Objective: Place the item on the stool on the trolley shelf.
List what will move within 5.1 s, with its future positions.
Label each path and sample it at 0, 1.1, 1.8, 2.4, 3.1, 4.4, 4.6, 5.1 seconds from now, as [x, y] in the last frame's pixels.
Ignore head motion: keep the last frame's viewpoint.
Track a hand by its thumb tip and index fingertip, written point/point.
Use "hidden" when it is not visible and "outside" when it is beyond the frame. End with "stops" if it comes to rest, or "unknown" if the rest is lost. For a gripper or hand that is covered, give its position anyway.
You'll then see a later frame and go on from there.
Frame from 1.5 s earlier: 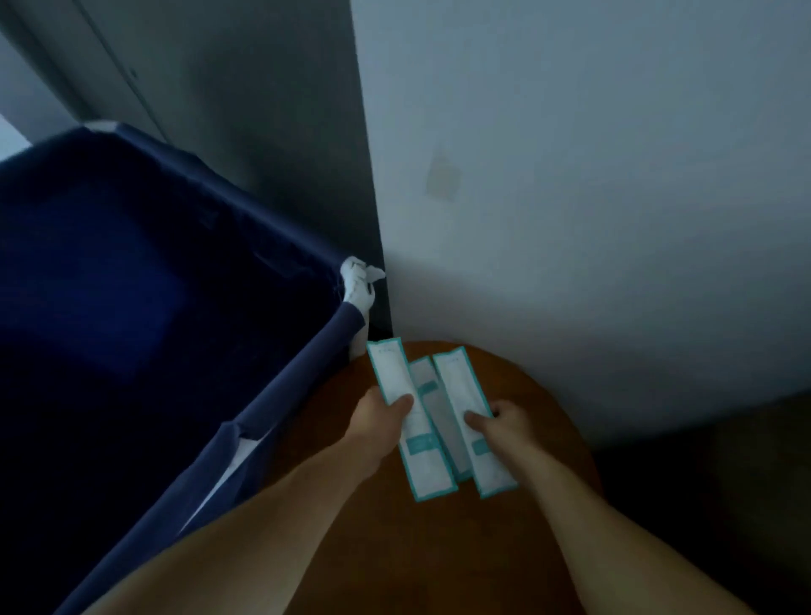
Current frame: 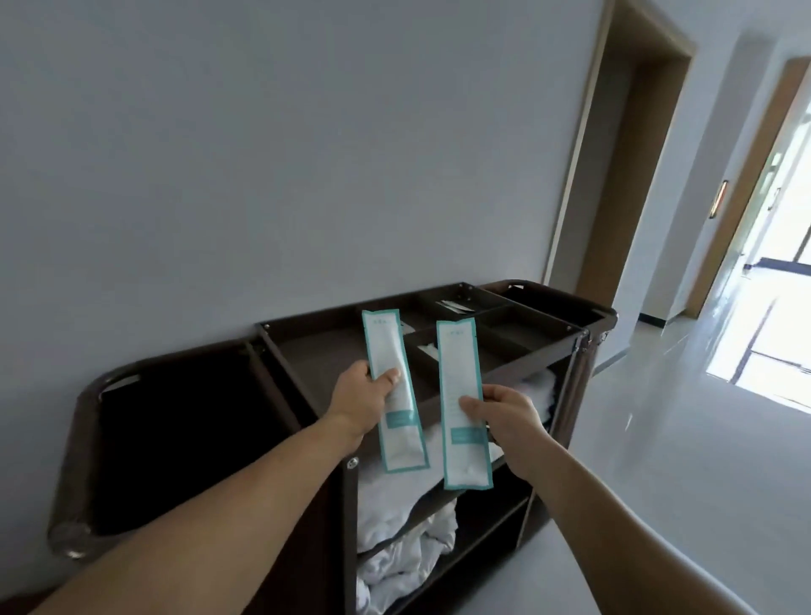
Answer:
white packet with teal border: [394, 391] [433, 317] [434, 326] [472, 337] [468, 363] hidden hidden hidden
white packet with teal border: [463, 403] [465, 352] [458, 368] [457, 368] [455, 368] hidden hidden hidden
left hand: [395, 371]/[388, 373] [429, 305]/[429, 309] [431, 312]/[428, 318] [463, 329]/[466, 332] [439, 317]/[442, 320] outside outside outside
right hand: [460, 402]/[462, 396] [466, 355]/[469, 358] [462, 367]/[461, 360] [471, 337]/[471, 336] [473, 369]/[478, 363] outside/[6, 570] outside outside

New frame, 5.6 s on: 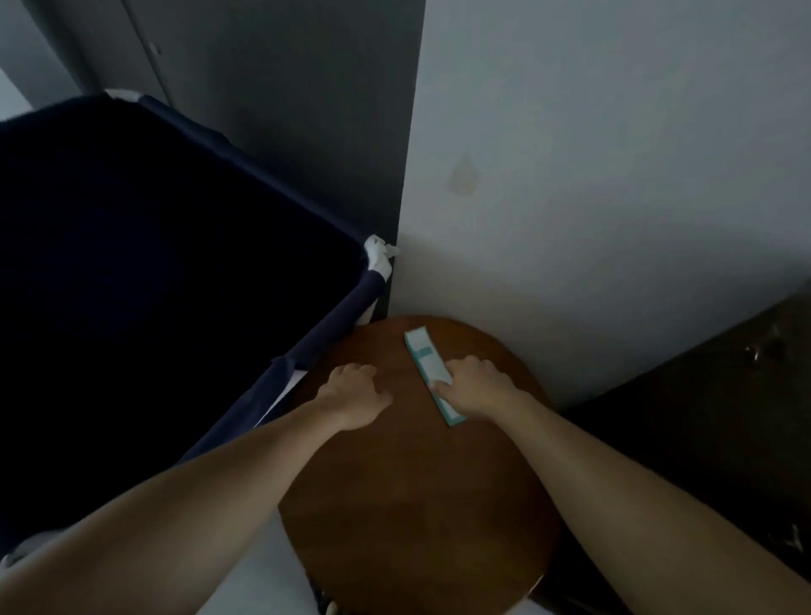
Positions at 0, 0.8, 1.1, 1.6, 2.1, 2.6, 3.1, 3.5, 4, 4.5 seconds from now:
long white packet with teal band: [433, 374] [434, 374] [440, 380] [406, 395] [392, 388] [461, 369] outside hidden hidden hidden
long white packet with teal band: hidden [439, 355] [439, 355] [443, 368] [448, 381] [543, 424] outside hidden hidden hidden
left hand: [391, 389]/[375, 362] [409, 390]/[403, 388] [422, 392]/[418, 389] [409, 390]/[411, 386] [394, 383]/[395, 379] [465, 383]/[468, 377] outside unknown
right hand: [428, 379]/[448, 368] [437, 407]/[458, 392] [447, 411]/[456, 402] [443, 392]/[455, 391] [434, 405]/[436, 400] [532, 416]/[528, 422] outside unknown

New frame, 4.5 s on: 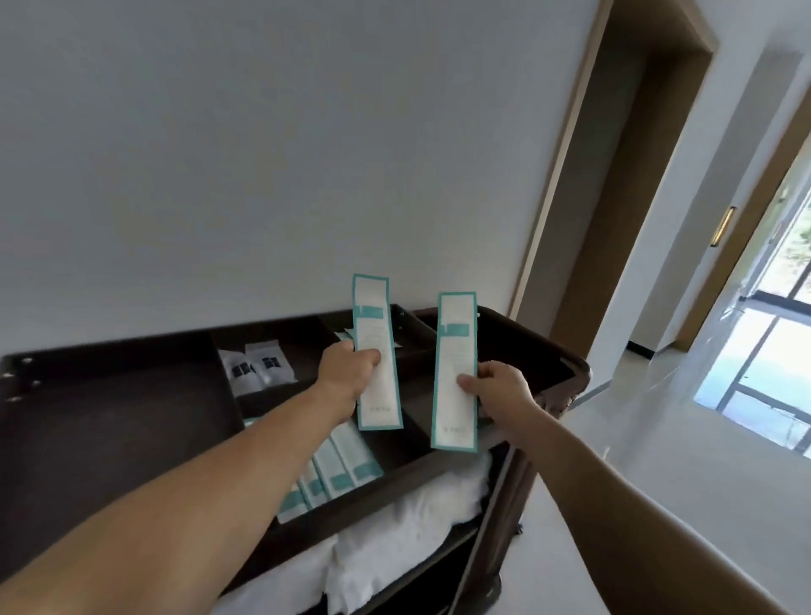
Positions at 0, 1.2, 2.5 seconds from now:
long white packet with teal band: [376, 353] [379, 356] [418, 408]
long white packet with teal band: [456, 372] [397, 418] [397, 418]
right hand: [457, 381]/[462, 379] [403, 396]/[421, 403] [421, 422]/[439, 416]

